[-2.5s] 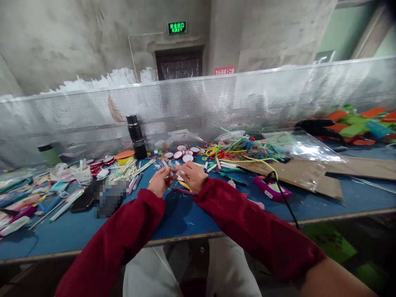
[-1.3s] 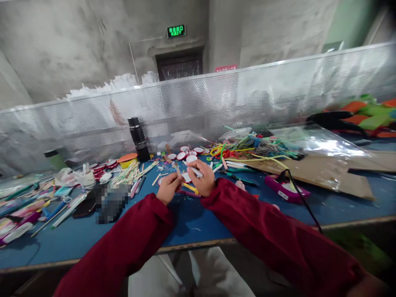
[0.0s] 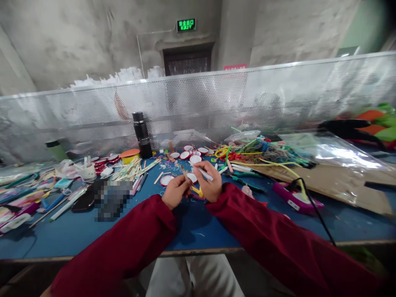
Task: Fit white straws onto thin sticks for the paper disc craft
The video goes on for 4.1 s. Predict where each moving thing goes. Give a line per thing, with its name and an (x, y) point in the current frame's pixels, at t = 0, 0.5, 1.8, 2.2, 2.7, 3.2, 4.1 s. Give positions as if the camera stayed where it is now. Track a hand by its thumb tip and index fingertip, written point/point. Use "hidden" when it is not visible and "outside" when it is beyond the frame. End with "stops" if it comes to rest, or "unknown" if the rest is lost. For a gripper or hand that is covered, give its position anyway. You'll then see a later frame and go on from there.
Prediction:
white pen-like tube: (206, 175) (207, 173) (219, 201) (222, 208) (223, 214) stops
thin pale craft stick: (185, 175) (185, 175) (200, 201) stops
left hand: (195, 179)/(191, 185) (192, 175)/(191, 183) (209, 210)/(206, 219) stops
right hand: (196, 169)/(194, 168) (198, 166)/(194, 165) (206, 195)/(207, 191) (212, 201)/(212, 203) (214, 204)/(213, 209) stops

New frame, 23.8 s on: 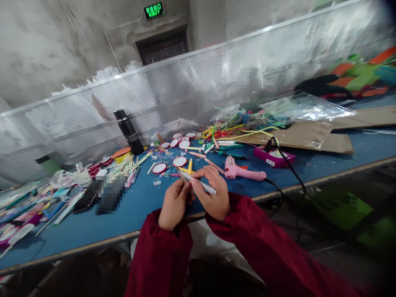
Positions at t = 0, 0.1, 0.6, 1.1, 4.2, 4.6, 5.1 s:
white pen-like tube: (201, 184) (199, 184) (202, 185) (203, 184) (204, 178) stops
left hand: (194, 181)/(193, 191) (194, 181)/(193, 192) (191, 180)/(192, 191) (191, 180)/(192, 192) (164, 208)/(176, 195) (189, 188)/(189, 176) (188, 181)/(193, 186)
right hand: (195, 178)/(194, 181) (194, 178)/(193, 181) (196, 177)/(194, 181) (196, 177)/(194, 181) (187, 177)/(191, 173) (187, 176)/(193, 172) (202, 172)/(191, 167)

